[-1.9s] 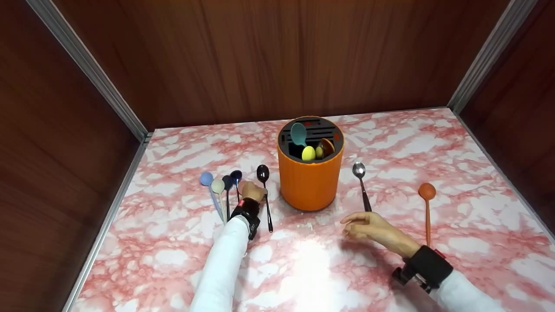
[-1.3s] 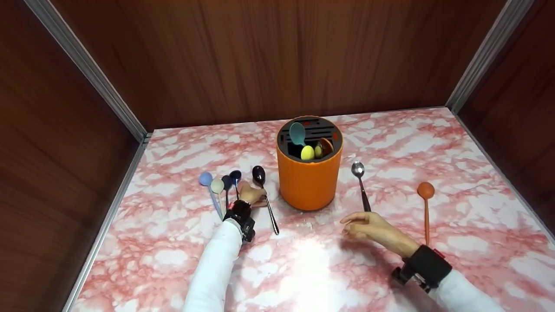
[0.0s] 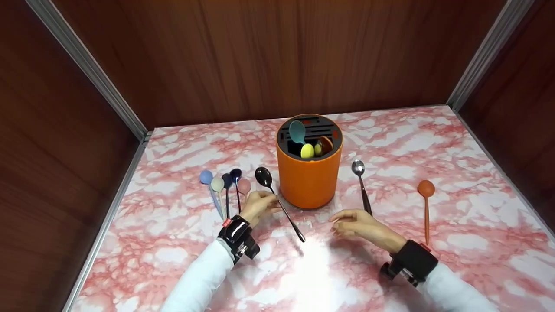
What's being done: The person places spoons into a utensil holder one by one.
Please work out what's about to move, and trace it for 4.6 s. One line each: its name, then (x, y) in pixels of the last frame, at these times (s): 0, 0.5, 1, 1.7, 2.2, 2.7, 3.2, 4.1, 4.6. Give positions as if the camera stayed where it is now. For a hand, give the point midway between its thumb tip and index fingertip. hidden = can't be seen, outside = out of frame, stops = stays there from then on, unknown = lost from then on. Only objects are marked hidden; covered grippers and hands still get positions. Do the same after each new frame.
glossy black long-handled spoon: (279, 202) (286, 206) (290, 209) (294, 208) (295, 200) (294, 185) (294, 170) (288, 138) (283, 121)
left hand: (282, 196) (288, 200) (293, 202) (296, 202) (297, 193) (296, 178) (297, 163) (290, 130) (285, 114)
right hand: (336, 221) (326, 227) (320, 230) (323, 233) (327, 226) (326, 212) (325, 200) (318, 169) (312, 153)

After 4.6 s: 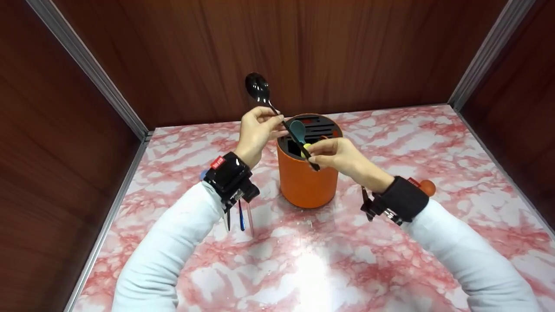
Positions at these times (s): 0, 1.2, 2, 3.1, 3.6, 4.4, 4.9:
glossy black long-handled spoon: (283, 121) (263, 102) (265, 113) (279, 126) (282, 137) (282, 128) (282, 128)
left hand: (285, 114) (270, 98) (274, 112) (290, 134) (288, 138) (253, 161) (248, 175)
right hand: (312, 153) (334, 170) (350, 183) (353, 195) (352, 200) (354, 205) (354, 207)

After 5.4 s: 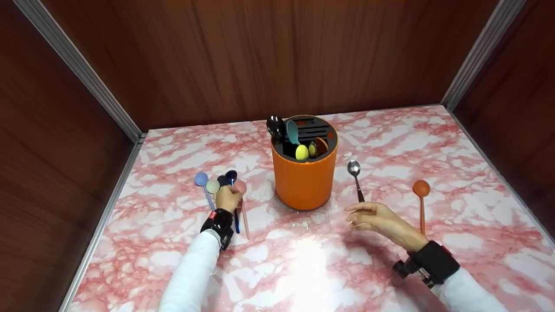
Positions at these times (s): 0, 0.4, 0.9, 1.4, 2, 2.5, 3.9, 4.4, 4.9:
pink plastic spoon: (244, 208) (244, 208) (247, 208) (254, 210) (264, 211) (278, 215) (299, 222) stops
right hand: (352, 211) (354, 214) (354, 214) (352, 215) (344, 216) (338, 218) (319, 232) (318, 238) (320, 239)

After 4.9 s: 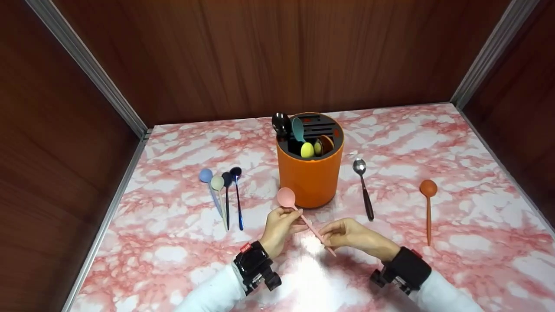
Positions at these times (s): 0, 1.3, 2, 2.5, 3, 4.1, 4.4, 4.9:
pink plastic spoon: (305, 220) (294, 178) (294, 166) (291, 157) (278, 139) (267, 122) (269, 123) (274, 127)
left hand: (305, 208) (295, 168) (293, 153) (289, 144) (277, 130) (268, 113) (271, 115) (277, 120)
right hand: (324, 238) (317, 200) (316, 184) (317, 177) (326, 183) (336, 196) (337, 197) (338, 200)

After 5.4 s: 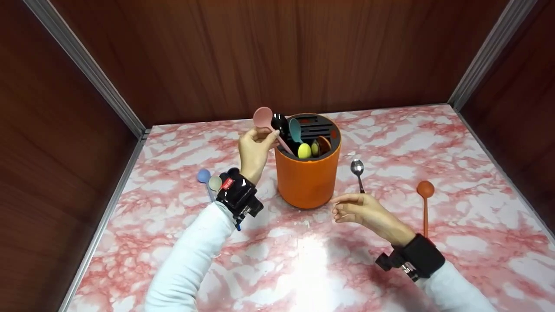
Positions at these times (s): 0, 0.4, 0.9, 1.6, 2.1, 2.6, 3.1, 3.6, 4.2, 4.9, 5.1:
pink plastic spoon: (275, 133) (275, 135) (289, 142) stops
metallic blue long-handled spoon: (234, 172) (234, 172) (234, 172) (234, 172) (234, 172) (234, 172) (234, 172) (238, 197) (239, 198) (246, 195) (246, 196)
left hand: (280, 129) (280, 133) (263, 142) (233, 161) (235, 174) (237, 181) (240, 185) (240, 186) (240, 185) (251, 181) (252, 181)
right hand: (337, 203) (338, 204) (339, 206) (342, 210) (343, 212) (345, 213) stops

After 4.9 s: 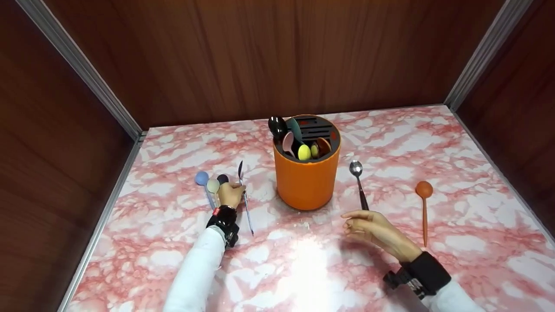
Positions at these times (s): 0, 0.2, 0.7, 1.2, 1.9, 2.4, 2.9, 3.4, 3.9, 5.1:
metallic blue long-handled spoon: (245, 197) (246, 198) (256, 204) (271, 211) (284, 215) (291, 220) (293, 222) (293, 220) (294, 215) (294, 191)
left hand: (249, 183) (251, 183) (258, 191) (272, 198) (284, 204) (290, 208) (292, 210) (294, 208) (295, 203) (295, 179)
right hand: (349, 217) (347, 218) (341, 219) (338, 221) (329, 227) (322, 235) (317, 245) (318, 247) (320, 244) (319, 221)

